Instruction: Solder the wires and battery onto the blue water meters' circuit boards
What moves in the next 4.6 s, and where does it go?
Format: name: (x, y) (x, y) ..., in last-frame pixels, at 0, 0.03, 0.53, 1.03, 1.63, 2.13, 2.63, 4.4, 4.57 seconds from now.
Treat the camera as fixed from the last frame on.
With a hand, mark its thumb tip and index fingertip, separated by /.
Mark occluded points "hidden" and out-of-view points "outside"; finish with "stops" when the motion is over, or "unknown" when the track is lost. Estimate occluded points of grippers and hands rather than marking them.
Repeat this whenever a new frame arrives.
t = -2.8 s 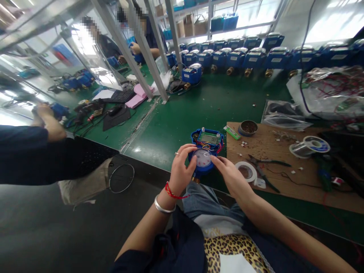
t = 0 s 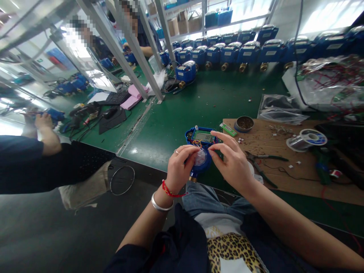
green-handled cutting pliers: (259, 162) (259, 162) (259, 162) (262, 156) (266, 147) (254, 147) (263, 144) hidden hidden
left hand: (195, 154)/(201, 151) (195, 153)/(200, 150) (206, 149)/(209, 147) (208, 146)/(209, 147) (204, 147)/(207, 147) (202, 143)/(203, 144) (205, 146)/(206, 147) (199, 140)/(201, 142) (198, 141)/(201, 142)
right hand: (213, 152)/(209, 152) (214, 153)/(210, 152) (264, 167)/(268, 151) (264, 164)/(263, 152) (271, 140)/(258, 145) (253, 154)/(255, 144) (260, 150)/(259, 141) unknown

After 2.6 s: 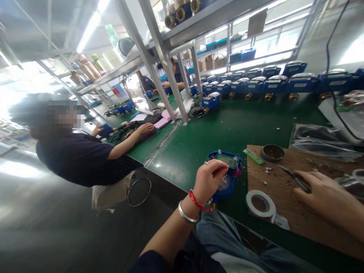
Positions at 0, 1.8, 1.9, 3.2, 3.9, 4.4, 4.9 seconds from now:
green-handled cutting pliers: (297, 178) hidden hidden (237, 176) stops
left hand: (227, 170)/(228, 171) (221, 163)/(223, 165) (221, 164)/(223, 165) (224, 170)/(226, 173) stops

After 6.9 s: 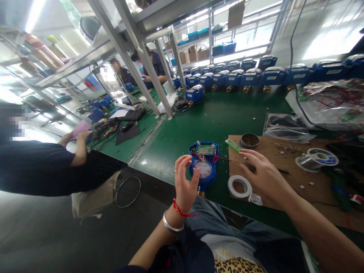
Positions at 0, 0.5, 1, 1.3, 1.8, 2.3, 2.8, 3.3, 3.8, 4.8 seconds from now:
open blue water meter: (204, 162) (203, 160) (203, 154) (192, 155) stops
small black heat-shrink sleeve: hidden hidden hidden hidden hidden hidden (179, 175) (179, 164) (181, 157) (181, 156)
left hand: (198, 170)/(192, 158) (193, 170)/(191, 156) (185, 155)/(188, 148) (182, 161)/(182, 151) (168, 178)/(169, 170) (168, 182)/(170, 175) (182, 178)/(179, 171) (180, 165)/(177, 162) (179, 158)/(179, 158) (180, 158)/(180, 158)
right hand: (242, 164)/(240, 154) (216, 152)/(213, 143) (233, 154)/(225, 143) (281, 129)/(279, 128) (276, 134)/(281, 135) unknown

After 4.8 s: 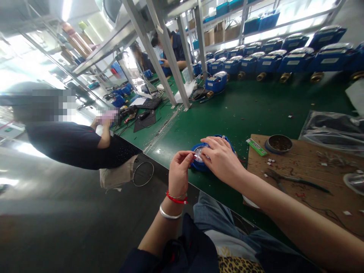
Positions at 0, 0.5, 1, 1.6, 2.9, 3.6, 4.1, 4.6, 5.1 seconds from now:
round metal flux tin: (279, 144) (279, 144) (279, 144) (279, 144) (279, 144) (279, 144) (279, 144) (278, 143) (236, 153)
left hand: (192, 155)/(193, 155) (194, 154)/(194, 153) (199, 154)/(198, 154) (203, 155)/(200, 154) (203, 155)/(203, 155) (212, 159)/(210, 157) stops
right hand: (202, 154)/(202, 154) (202, 154)/(202, 155) (204, 155)/(203, 156) (206, 155)/(204, 156) (211, 156)/(207, 154) (210, 152)/(210, 154) (231, 144)/(232, 149) (271, 149)/(287, 128) (234, 164)/(237, 135)

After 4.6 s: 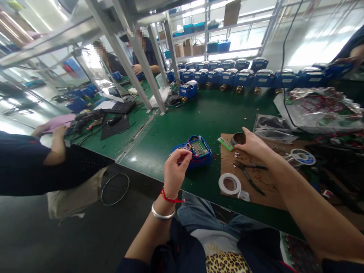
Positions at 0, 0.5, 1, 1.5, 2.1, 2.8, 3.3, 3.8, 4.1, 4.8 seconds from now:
round metal flux tin: (239, 140) (210, 148) (199, 158) (213, 141) (239, 138) stops
left hand: (191, 156)/(192, 155) (190, 156)/(190, 156) (192, 157)/(192, 160) (188, 158)/(190, 160) (181, 157)/(184, 158) (181, 157)/(182, 157) (180, 157)/(181, 158) (178, 155)/(180, 156) (178, 156)/(179, 156) (180, 159)/(179, 160)
right hand: (235, 145)/(244, 127) (210, 158)/(210, 133) (202, 165)/(196, 148) (211, 151)/(213, 130) (218, 139)/(219, 128) (188, 150)/(185, 152) (193, 151)/(187, 140) (194, 152)/(188, 146) (195, 153)/(189, 147) (197, 152)/(190, 148)

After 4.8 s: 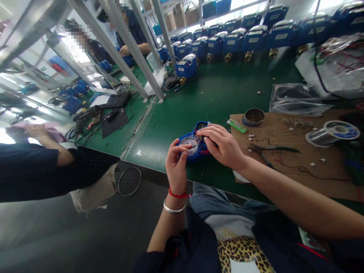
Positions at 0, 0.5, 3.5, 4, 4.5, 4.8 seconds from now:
black corded soldering iron: hidden hidden outside outside (330, 141) (324, 139)
right hand: (206, 141)/(197, 137) (207, 141)/(197, 138) outside outside (302, 135)/(303, 135) (296, 134)/(298, 133)

